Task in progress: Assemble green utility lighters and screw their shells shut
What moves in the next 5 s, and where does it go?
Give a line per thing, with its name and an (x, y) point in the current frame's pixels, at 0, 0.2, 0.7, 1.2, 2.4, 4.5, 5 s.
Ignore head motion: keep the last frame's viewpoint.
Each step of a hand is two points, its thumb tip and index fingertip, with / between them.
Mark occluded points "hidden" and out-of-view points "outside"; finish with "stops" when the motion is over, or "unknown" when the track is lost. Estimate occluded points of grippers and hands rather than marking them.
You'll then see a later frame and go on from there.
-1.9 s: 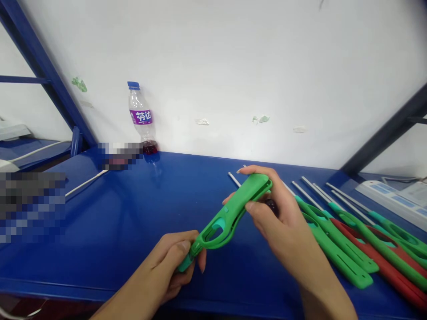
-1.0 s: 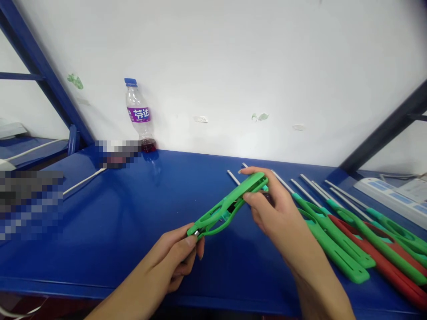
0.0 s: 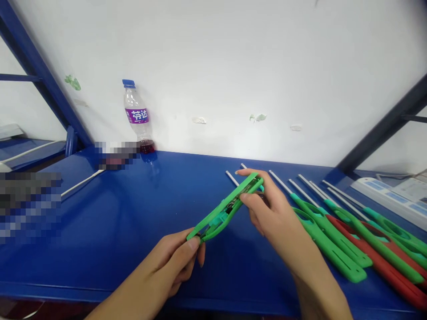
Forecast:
green lighter shell cover half: (223, 205) (221, 199) (215, 195) (207, 198) (199, 199) stops
green lighter shell base half: (229, 215) (230, 214) (229, 218) (227, 214) (232, 215) (214, 259) (214, 261)
clear fuel tank: (248, 189) (245, 187) (241, 189) (241, 188) (242, 188) (233, 246) (229, 235)
metal nozzle tube with teal collar and wires: (198, 237) (199, 237) (186, 258) (180, 251) (198, 233) (153, 244) (158, 248)
teal plastic trigger: (219, 220) (219, 219) (221, 218) (217, 215) (222, 217) (201, 254) (200, 259)
left hand: (204, 232)/(206, 261) (201, 228)/(206, 263) (200, 228)/(202, 263) (196, 218)/(196, 251) (206, 229)/(201, 255) (175, 248)/(172, 246) (180, 246)/(183, 231)
right hand: (240, 194)/(237, 176) (239, 193)/(236, 176) (239, 191)/(238, 173) (238, 190)/(238, 175) (243, 196)/(239, 173) (245, 255)/(236, 250) (235, 239)/(227, 233)

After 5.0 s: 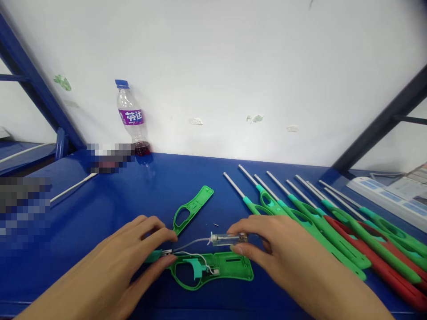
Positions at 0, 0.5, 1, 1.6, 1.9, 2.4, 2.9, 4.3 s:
clear fuel tank: (228, 239) (221, 239) (218, 237) (220, 229) (216, 233) (216, 235) (216, 235) (221, 244)
metal nozzle tube with teal collar and wires: (153, 257) (114, 262) stops
left hand: (176, 254)/(181, 237) (193, 238)/(205, 240) (180, 235)/(202, 239) (188, 234)/(202, 224) (189, 233)/(200, 233) (184, 231)/(198, 242) (186, 231)/(200, 239) (188, 231)/(203, 227)
right hand: (234, 244)/(226, 237) (226, 247)/(217, 244) (224, 240)/(214, 234) (224, 234)/(216, 229) (222, 237)/(212, 235) (221, 237)/(210, 235) (221, 236)/(208, 235) (227, 232)/(221, 223)

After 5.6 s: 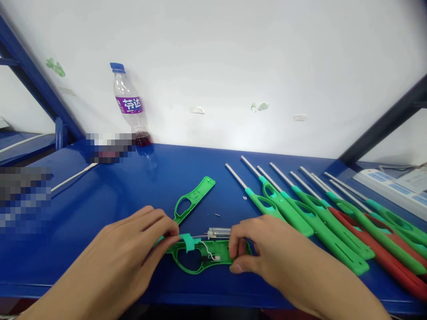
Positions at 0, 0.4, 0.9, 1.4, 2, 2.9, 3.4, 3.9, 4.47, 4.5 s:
green lighter shell base half: (211, 255) (211, 257) (212, 259) (212, 256) (211, 268) (213, 269) (231, 274) (225, 222) (194, 147) (193, 147)
metal nozzle tube with teal collar and wires: (159, 242) (159, 242) (162, 238) (161, 239) (161, 233) (146, 236) (141, 241) stops
teal plastic trigger: (189, 242) (193, 229) stops
small dark-handled screwdriver: hidden hidden hidden hidden hidden hidden hidden (279, 228) (304, 213) (303, 213)
left hand: (180, 233)/(179, 241) (175, 237)/(186, 232) (181, 235)/(184, 253) (180, 235)/(183, 247) (180, 225)/(178, 236) (171, 231)/(178, 226) (179, 272)/(198, 239) (192, 215)/(201, 197) (190, 154)/(190, 146) (189, 155)/(190, 147)
right hand: (239, 270)/(237, 270) (238, 267)/(234, 269) (238, 274)/(235, 277) (237, 275)/(236, 277) (243, 285)/(240, 287) (247, 291)/(238, 268) (235, 282)/(251, 275) (237, 233)/(233, 218) (265, 199)/(254, 206) (266, 198)/(255, 206)

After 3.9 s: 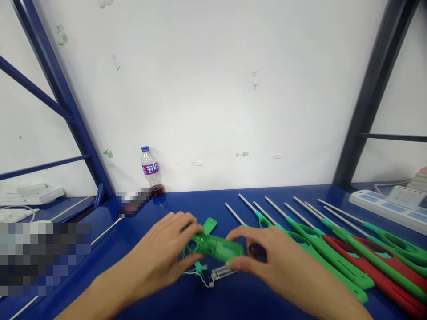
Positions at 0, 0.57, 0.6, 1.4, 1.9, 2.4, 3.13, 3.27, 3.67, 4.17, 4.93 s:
green lighter shell cover half: (207, 228) (207, 228) (207, 228) (192, 184) (190, 181) (199, 190) (199, 192) (199, 192) (198, 190) (199, 190) (195, 191)
green lighter shell base half: (215, 248) (199, 192) stops
small dark-handled screwdriver: (258, 252) (275, 237) (275, 237) (272, 228) (270, 230) (270, 230) (268, 231) (267, 231) (270, 227) (268, 229) (252, 242)
left hand: (198, 251)/(204, 234) (196, 198)/(196, 191) (196, 198)/(196, 191) (206, 188)/(205, 184) (196, 187)/(195, 182) (206, 193)/(205, 188) (205, 197)/(205, 192) (204, 197)/(205, 191) (199, 195)/(200, 190) (202, 192)/(202, 187) unknown
right hand: (227, 259)/(226, 248) (245, 229)/(243, 237) (246, 228)/(243, 237) (244, 221)/(247, 233) (245, 221)/(247, 234) (245, 222)/(247, 235) (246, 224)/(246, 237) (245, 224)/(246, 237) (248, 223)/(249, 231) (255, 236)/(252, 231) (245, 246)/(242, 253)

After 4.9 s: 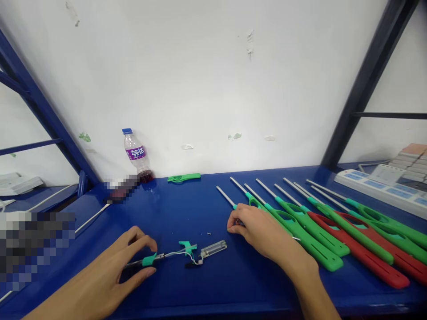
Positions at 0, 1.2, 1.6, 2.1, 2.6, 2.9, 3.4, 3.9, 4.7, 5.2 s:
green lighter shell cover half: (185, 177) (185, 177) (198, 175) (208, 173) (209, 172) (208, 171) (211, 173) stops
green lighter shell base half: (185, 180) (185, 180) (199, 177) (208, 176) stops
metal nozzle tube with teal collar and wires: hidden (163, 195) (174, 193) (174, 193) (174, 193) (174, 193) (174, 193) (174, 193) (176, 196) (168, 187)
small dark-handled screwdriver: (241, 222) (244, 210) (246, 209) (245, 210) (245, 212) (245, 211) (246, 212) (245, 212) (245, 212) hidden
right hand: (234, 227)/(231, 233) (234, 205)/(233, 215) (237, 205)/(235, 213) (237, 206)/(235, 214) (236, 208)/(235, 215) (236, 208)/(235, 215) (237, 208)/(235, 215) (236, 208)/(234, 214) (236, 210)/(235, 216) (236, 211)/(234, 218)

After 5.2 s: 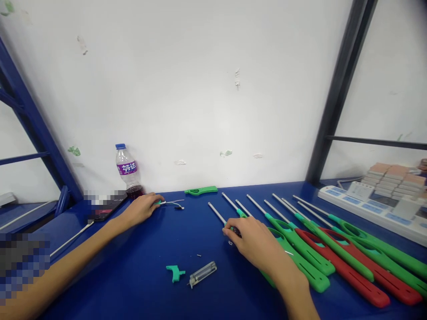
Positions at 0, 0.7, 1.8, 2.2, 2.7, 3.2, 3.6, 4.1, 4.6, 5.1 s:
clear fuel tank: (203, 274) (203, 274) (152, 240) stops
small dark-handled screwdriver: hidden hidden (253, 263) (241, 263) (242, 267) (239, 275) (238, 277) (244, 274) hidden hidden
green utility lighter: (261, 269) (261, 269) (261, 269) (261, 269) (261, 269) (261, 269) (261, 269) (261, 269) (252, 262) (204, 283)
tiny white plastic ring: (230, 243) (230, 243) (230, 243) (230, 243) (230, 243) (171, 262) (161, 226) stops
tiny metal screw: (199, 255) (199, 255) (199, 255) (188, 258) (168, 263) (137, 270) (133, 267) (145, 261) (145, 261) hidden
left hand: (164, 207)/(165, 201) (203, 300)/(220, 253) (145, 235)/(156, 227) (137, 288)/(157, 261) (160, 253)/(170, 237) (125, 278)/(139, 268) (135, 300)/(148, 268) (135, 286)/(146, 264) (132, 287)/(142, 273) (147, 299)/(163, 272)
right hand: (227, 230)/(225, 238) (229, 245)/(230, 249) (205, 247)/(200, 248) (191, 245)/(186, 252) (187, 247)/(187, 255) (175, 264)/(175, 267) (177, 265)/(173, 255) (185, 257)/(182, 258) (231, 235)/(238, 238) (186, 281)/(193, 282)

